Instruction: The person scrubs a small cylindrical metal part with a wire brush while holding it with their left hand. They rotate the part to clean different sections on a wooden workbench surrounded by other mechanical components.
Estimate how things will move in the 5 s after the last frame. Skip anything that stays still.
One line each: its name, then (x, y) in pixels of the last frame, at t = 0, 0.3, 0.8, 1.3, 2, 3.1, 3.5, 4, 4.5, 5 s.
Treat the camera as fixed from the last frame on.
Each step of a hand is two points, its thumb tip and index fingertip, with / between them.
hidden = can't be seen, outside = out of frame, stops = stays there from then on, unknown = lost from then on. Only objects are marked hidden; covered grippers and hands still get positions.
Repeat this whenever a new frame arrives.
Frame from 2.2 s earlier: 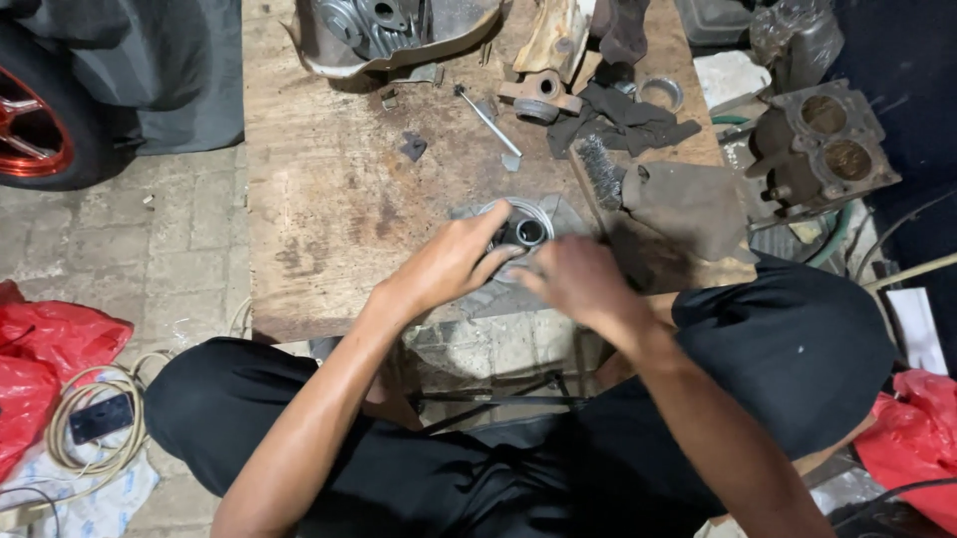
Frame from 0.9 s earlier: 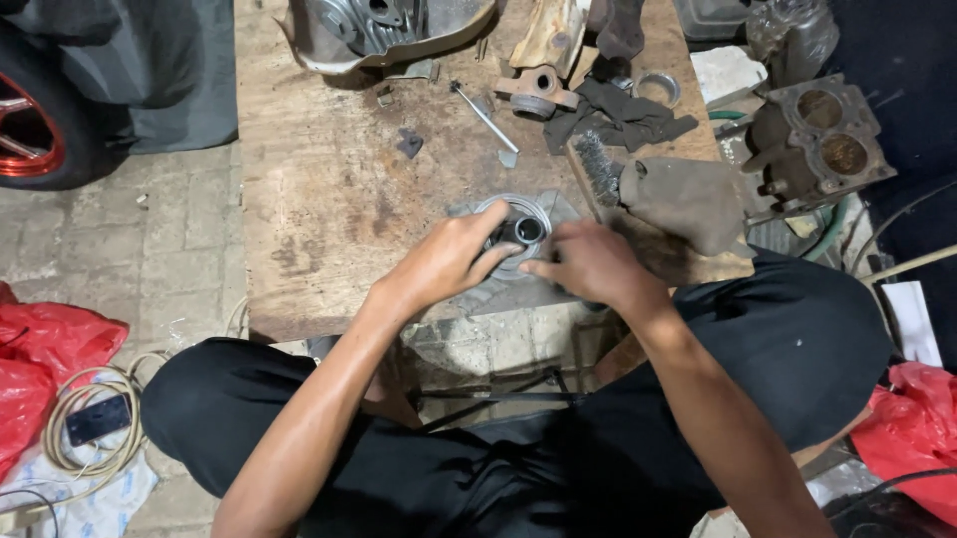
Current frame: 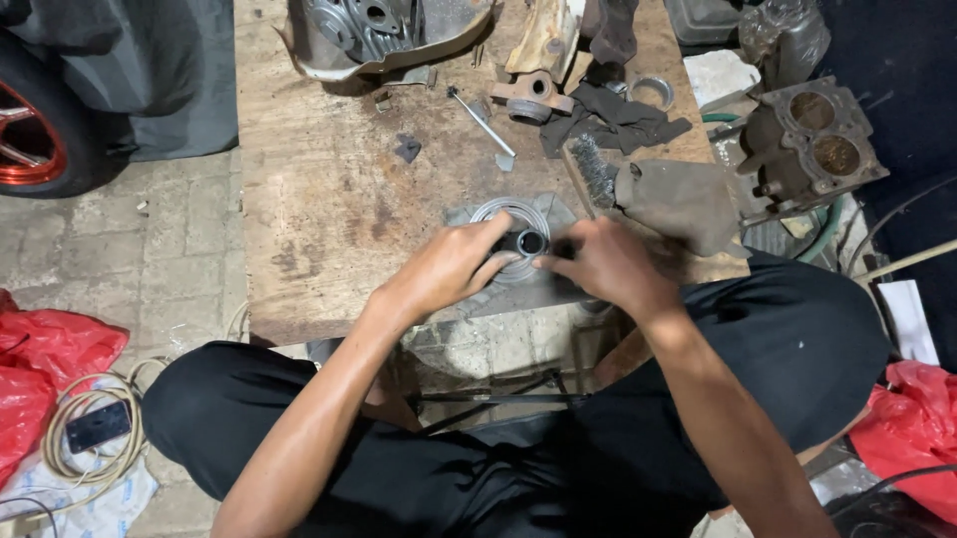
right hand: (531, 268)/(553, 256) (520, 273)/(555, 265) (540, 260)/(554, 237) (528, 273)/(536, 253) (517, 276)/(543, 270) (496, 277)/(522, 281) (494, 275)/(522, 282) (503, 277)/(528, 284) (514, 273)/(542, 282) (515, 272)/(541, 282)

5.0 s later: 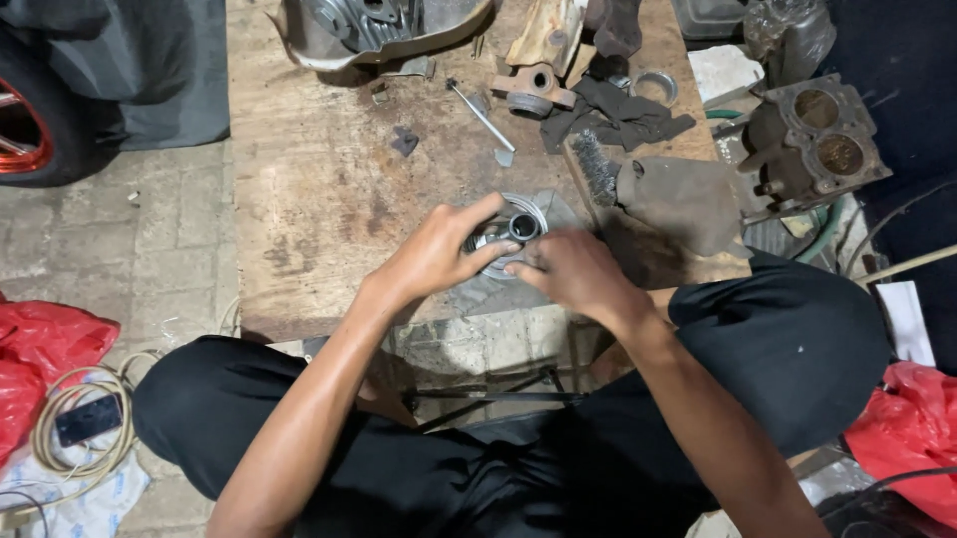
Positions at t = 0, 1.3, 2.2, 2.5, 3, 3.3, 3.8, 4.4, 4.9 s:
small cylindrical metal part with side arms: (520, 230) (530, 242) (526, 232) (518, 220) (515, 219) (514, 228) (513, 257) (526, 252) (527, 246)
left hand: (509, 251)/(509, 228) (511, 256)/(521, 234) (509, 245)/(517, 226) (501, 238)/(510, 215) (502, 240)/(507, 211) (507, 245)/(507, 220) (501, 268)/(493, 254) (518, 264)/(503, 250) (515, 260)/(508, 240)
right hand: (516, 268)/(542, 279) (540, 272)/(546, 267) (550, 263)/(548, 225) (545, 256)/(529, 228) (535, 258)/(545, 263) (528, 262)/(532, 244) (533, 260)/(543, 262) (541, 276)/(542, 249) (519, 279)/(544, 267)

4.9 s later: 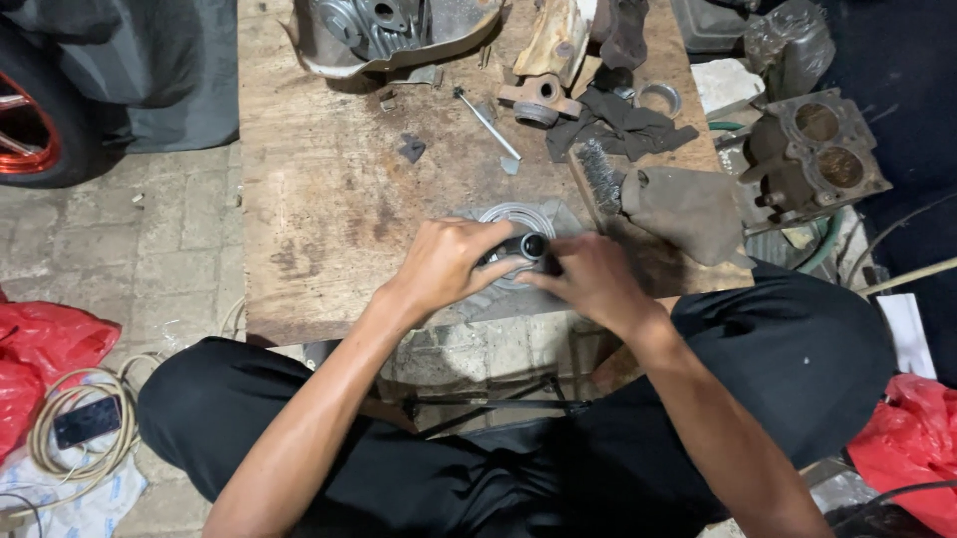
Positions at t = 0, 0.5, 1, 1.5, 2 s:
small cylindrical metal part with side arms: (531, 248) (526, 242) (521, 230) stops
left hand: (519, 262)/(512, 242) (515, 258)/(515, 237) (510, 250)/(509, 227) (512, 252)/(506, 232) (518, 240)/(506, 231)

